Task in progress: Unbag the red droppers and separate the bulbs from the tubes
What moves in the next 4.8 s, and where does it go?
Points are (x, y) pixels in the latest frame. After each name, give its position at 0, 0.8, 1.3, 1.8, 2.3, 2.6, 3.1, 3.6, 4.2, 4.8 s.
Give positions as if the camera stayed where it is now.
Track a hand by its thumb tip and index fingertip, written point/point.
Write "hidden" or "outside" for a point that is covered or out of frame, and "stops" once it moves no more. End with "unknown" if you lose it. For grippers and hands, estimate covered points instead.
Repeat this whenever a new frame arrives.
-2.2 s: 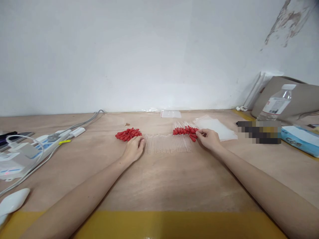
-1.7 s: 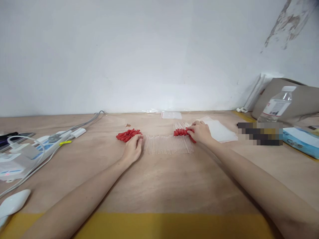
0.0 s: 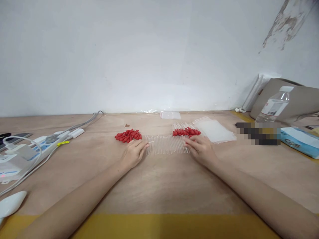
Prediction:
red-bulb dropper: (187, 143) (196, 136) hidden hidden hidden hidden hidden hidden hidden hidden
red-bulb dropper: hidden hidden (194, 127) (188, 123) (169, 151) (167, 154) (167, 157) (196, 132) (196, 136) hidden
left hand: (147, 145)/(148, 145) (141, 142)/(143, 138) (140, 142)/(144, 139) (142, 141)/(145, 137) (162, 151)/(165, 147) (163, 153)/(164, 153) (161, 157)/(162, 157) (138, 138)/(141, 137) (147, 142)/(145, 141) (145, 141)/(145, 141)
right hand: (186, 143)/(183, 139) (197, 137)/(194, 138) (191, 128)/(193, 128) (190, 124)/(190, 127) (175, 151)/(173, 151) (169, 155)/(168, 153) (171, 158)/(168, 156) (198, 133)/(194, 130) (196, 137)/(196, 138) (191, 131)/(192, 131)

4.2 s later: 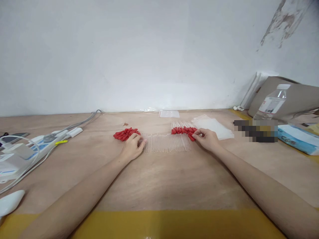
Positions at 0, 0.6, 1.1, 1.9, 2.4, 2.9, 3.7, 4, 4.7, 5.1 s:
red-bulb dropper: hidden (192, 128) (187, 120) (164, 154) (164, 155) (186, 135) (195, 132) hidden hidden hidden
red-bulb dropper: hidden hidden hidden hidden hidden hidden hidden hidden (192, 125) (167, 147)
left hand: (145, 141)/(144, 140) (143, 140)/(144, 140) (144, 140)/(145, 135) (161, 153)/(160, 153) (161, 155)/(160, 155) (144, 141)/(145, 144) (145, 140)/(145, 138) (149, 145)/(148, 137) (144, 142)/(145, 141) (153, 146)/(156, 137)
right hand: (194, 135)/(194, 136) (190, 129)/(190, 129) (191, 121)/(190, 124) (166, 155)/(165, 153) (169, 155)/(167, 153) (186, 141)/(182, 136) (195, 133)/(193, 133) (198, 129)/(196, 129) (193, 123)/(193, 125) (176, 147)/(172, 145)

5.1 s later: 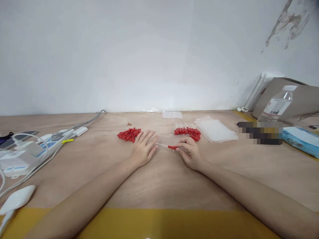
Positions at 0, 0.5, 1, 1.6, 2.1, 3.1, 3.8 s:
red-bulb dropper: (170, 147) (167, 148) (167, 152) (196, 131) hidden hidden hidden
red-bulb dropper: hidden hidden hidden hidden hidden (175, 139) (169, 147)
left hand: (157, 145)/(159, 136) (164, 150)/(165, 148) (164, 153)/(163, 154) (141, 137)/(144, 133) (144, 138)/(145, 136) (153, 143)/(155, 133) (163, 148)/(166, 144)
right hand: (179, 147)/(175, 145) (169, 153)/(167, 147) (172, 155)/(169, 152) (196, 132)/(196, 131) (196, 130)/(198, 132) (180, 141)/(178, 141) (171, 149)/(170, 147)

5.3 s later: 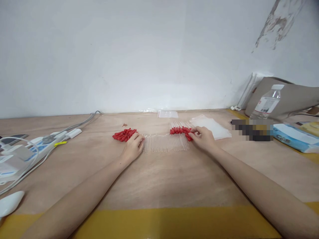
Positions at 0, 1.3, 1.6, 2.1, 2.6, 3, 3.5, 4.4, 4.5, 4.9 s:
red-bulb dropper: hidden (177, 126) (165, 147) (163, 151) (163, 153) (182, 138) (200, 123) hidden hidden hidden
left hand: (142, 140)/(145, 140) (148, 142)/(150, 134) (157, 147)/(160, 143) (160, 152)/(158, 153) (159, 153)/(158, 157) (153, 150)/(151, 156) (145, 140)/(150, 136) (150, 152)/(154, 143) (150, 152)/(154, 143) (149, 151)/(152, 140)
right hand: (191, 133)/(191, 133) (182, 129)/(181, 130) (171, 147)/(170, 147) (166, 152)/(165, 150) (171, 151)/(166, 151) (177, 147)/(172, 147) (197, 125)/(197, 122) (194, 127)/(195, 129) stops

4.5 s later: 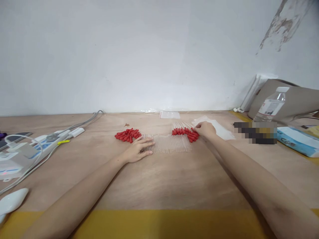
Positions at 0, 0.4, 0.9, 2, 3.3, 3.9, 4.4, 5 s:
red-bulb dropper: hidden (192, 127) (169, 146) (167, 153) hidden hidden hidden hidden
red-bulb dropper: hidden hidden hidden hidden hidden (192, 121) (170, 144) (167, 152)
left hand: (151, 153)/(155, 143) (151, 152)/(154, 141) (158, 148)/(162, 140) (162, 155)/(166, 156) (154, 147)/(156, 143) (157, 152)/(160, 142) (161, 149)/(163, 140) (164, 153)/(163, 154)
right hand: (193, 129)/(196, 130) (194, 128)/(196, 128) (176, 145)/(176, 147) (173, 156)/(168, 154) (196, 129)/(198, 129) (193, 122)/(194, 123) (174, 147)/(171, 145) (170, 154)/(166, 150)

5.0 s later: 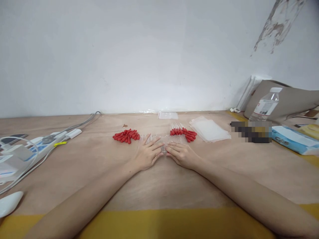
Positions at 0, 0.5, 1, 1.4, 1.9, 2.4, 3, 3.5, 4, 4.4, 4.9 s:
red-bulb dropper: (165, 152) (165, 154) (165, 154) (165, 154) (188, 132) (196, 129) hidden hidden hidden hidden hidden
red-bulb dropper: hidden hidden hidden hidden hidden hidden hidden (187, 128) (173, 139) (168, 150) (165, 154)
left hand: (162, 153)/(161, 154) (162, 157)/(161, 159) (161, 153)/(166, 150) (161, 154)/(163, 154) (146, 143)/(149, 143) (145, 141)/(149, 139) (151, 154)/(154, 143) (152, 153)/(153, 141) (155, 146)/(158, 136) (162, 151)/(163, 149) (162, 154)/(166, 154)
right hand: (168, 155)/(164, 151) (170, 158)/(166, 154) (168, 155)/(164, 154) (169, 155)/(166, 152) (185, 141)/(180, 137) (195, 129)/(197, 131) (193, 128)/(194, 131) (182, 130)/(187, 131) (179, 139)/(179, 140) (168, 154)/(168, 146) (168, 156)/(166, 154)

